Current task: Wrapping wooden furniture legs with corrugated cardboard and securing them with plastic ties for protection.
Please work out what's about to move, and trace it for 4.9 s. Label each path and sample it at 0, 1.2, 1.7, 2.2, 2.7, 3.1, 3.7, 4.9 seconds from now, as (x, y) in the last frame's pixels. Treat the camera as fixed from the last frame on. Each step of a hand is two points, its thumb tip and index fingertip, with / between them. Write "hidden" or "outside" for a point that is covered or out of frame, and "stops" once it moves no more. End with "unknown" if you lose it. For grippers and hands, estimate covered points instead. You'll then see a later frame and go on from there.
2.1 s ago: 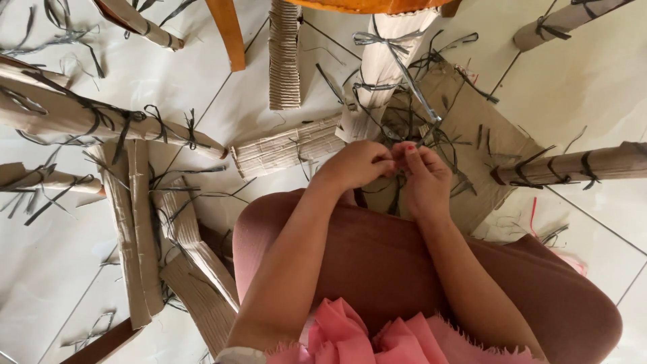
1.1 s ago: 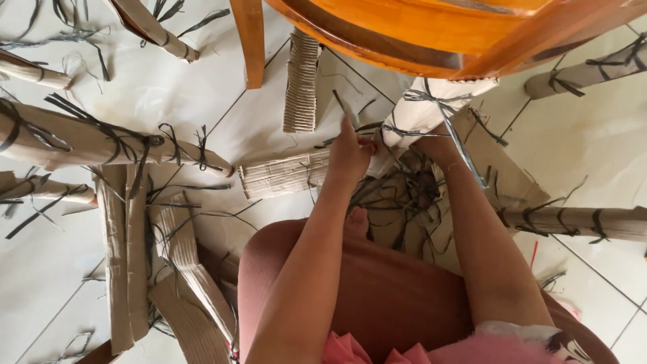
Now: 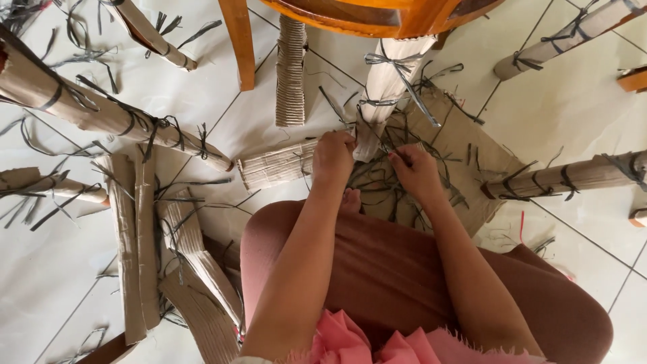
black plastic tie: (374, 138) (345, 138) (346, 146) (377, 148) (371, 152) (371, 150) (373, 139) (368, 150)
left hand: (350, 142)/(353, 140) (334, 164)/(329, 172) (337, 162)/(335, 170) (373, 147)/(379, 148) (369, 149)/(380, 150) (369, 150)/(377, 156) (368, 132)/(375, 127) (358, 157)/(363, 166)
right hand: (398, 154)/(393, 156) (366, 155)/(352, 130) (361, 151)/(352, 117) (378, 158)/(375, 146) (364, 162)/(373, 150) (382, 145)/(375, 141) (387, 145)/(367, 141) (381, 147)/(379, 152)

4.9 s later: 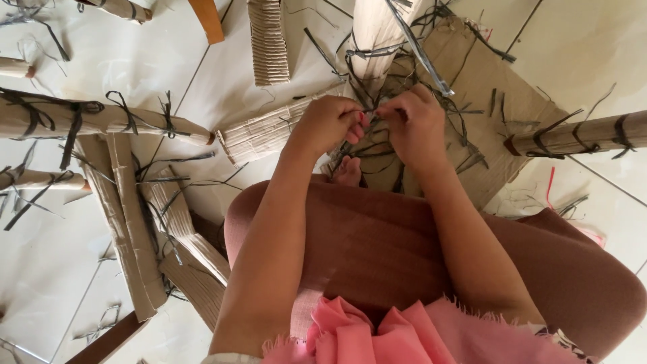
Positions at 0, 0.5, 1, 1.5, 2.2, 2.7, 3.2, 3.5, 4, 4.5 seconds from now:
black plastic tie: (370, 107) (379, 93) (384, 87) (378, 99) (383, 95) (391, 95) (386, 98) (385, 89) (383, 92) (376, 89)
left hand: (358, 117)/(364, 127) (367, 128)/(368, 141) (374, 113)/(382, 114) (376, 104)/(378, 108) (386, 107)/(376, 122) (376, 95)/(393, 93) (378, 91)/(389, 89) (379, 93)/(386, 90) (378, 90)/(385, 85) (373, 89)/(377, 85)
right hand: (387, 103)/(384, 110) (406, 76)/(400, 74) (388, 91)/(390, 92) (384, 111)/(379, 116) (403, 81)/(398, 81) (400, 98)/(398, 105) (400, 109)/(389, 112) (392, 93)/(390, 77) (395, 89)/(393, 86) (389, 97)/(380, 92)

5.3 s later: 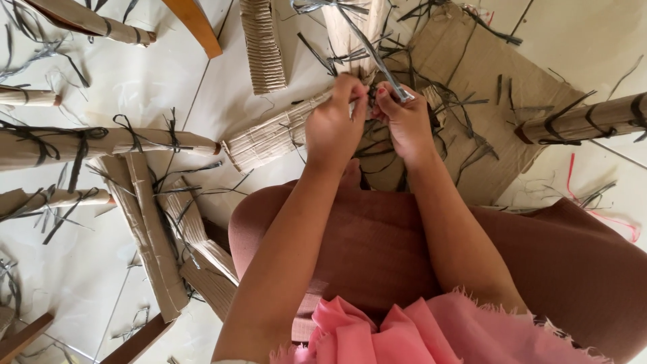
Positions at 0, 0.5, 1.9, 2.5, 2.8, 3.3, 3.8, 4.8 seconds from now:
black plastic tie: (371, 95) (365, 93) (351, 91) stops
black plastic tie: hidden hidden (343, 148) (345, 149) (350, 134) (449, 58) (396, 78) (371, 111)
left hand: (363, 97)/(353, 92) (365, 93)/(356, 102) (331, 146)/(326, 140) (329, 166)/(330, 160) (335, 157)/(333, 152) (322, 128)/(324, 126) (328, 76)/(308, 25) (334, 115)/(343, 117)
right hand: (378, 86)/(377, 94) (373, 94)/(374, 96) (351, 147)/(345, 142) (345, 145)/(349, 148) (357, 134)/(355, 135) (471, 82)/(470, 80) (401, 50)/(394, 44) (378, 105)/(376, 107)

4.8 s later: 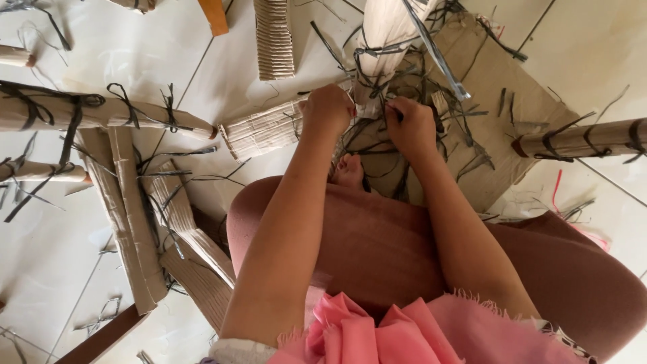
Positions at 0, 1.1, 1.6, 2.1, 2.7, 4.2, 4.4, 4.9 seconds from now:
black plastic tie: (382, 109) (399, 75) (398, 78) (368, 113) (377, 112) (370, 114) stops
left hand: (343, 110)/(352, 113) (326, 92)/(353, 42) (337, 89)/(356, 54) (340, 89)/(340, 95) (359, 102)/(359, 104) (374, 110)/(360, 108) (369, 111)/(357, 111) (365, 112)/(353, 110)
right hand: (392, 104)/(390, 106) (418, 87)/(407, 76) (416, 80)/(405, 58) (396, 90)/(392, 94) (398, 107)/(394, 105) (365, 120)/(367, 119) (377, 113)/(375, 112) (381, 114)/(377, 110)

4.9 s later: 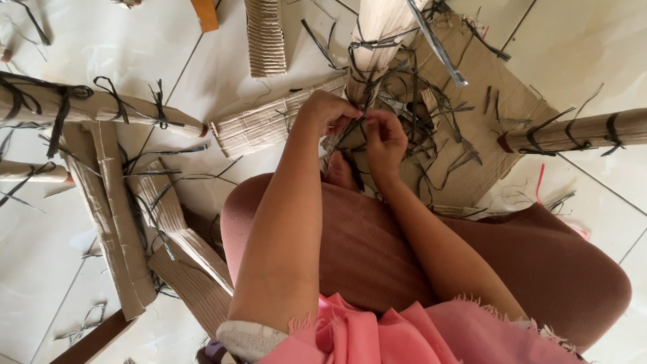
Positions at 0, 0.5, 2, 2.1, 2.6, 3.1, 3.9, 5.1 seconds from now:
black plastic tie: (362, 115) (367, 114) (359, 112) (357, 112) (357, 113) (357, 119) (365, 111) (382, 109)
left hand: (356, 116)/(344, 114) (359, 116)/(346, 117) (350, 122)/(342, 120) (351, 122)/(341, 119) (353, 124)/(343, 120) (349, 124)/(341, 122) (338, 88)/(346, 104) (383, 126)/(383, 132)
right hand: (372, 117)/(368, 113) (388, 114)/(380, 107) (359, 114)/(362, 119) (359, 115)/(362, 119) (356, 116)/(365, 119) (363, 118)/(357, 128) (392, 103)/(388, 116) (391, 104)/(393, 112)

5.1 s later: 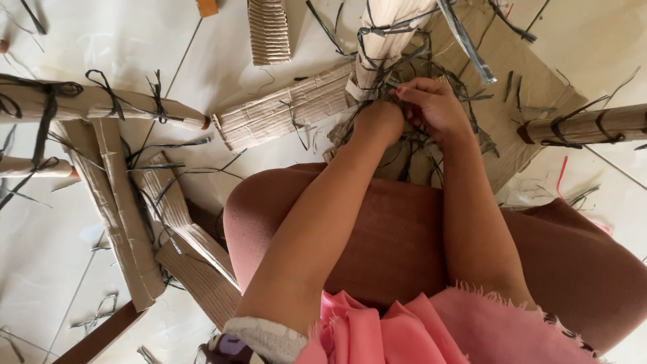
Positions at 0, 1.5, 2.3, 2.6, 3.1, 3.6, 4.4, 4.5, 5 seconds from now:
left hand: (391, 114)/(391, 120) (388, 91)/(383, 100) (388, 93)/(382, 101) (388, 91)/(379, 99) (386, 94)/(380, 99) (386, 99)/(379, 104) (383, 102)/(376, 109) (382, 103)/(376, 110) (386, 102)/(370, 109)
right hand: (400, 90)/(402, 99) (400, 93)/(401, 92) (403, 89)/(404, 93) (397, 99)/(396, 102) (400, 90)/(400, 89) (394, 89)/(391, 88) (396, 92)/(389, 90) (396, 91)/(389, 87) (397, 96)/(403, 78)

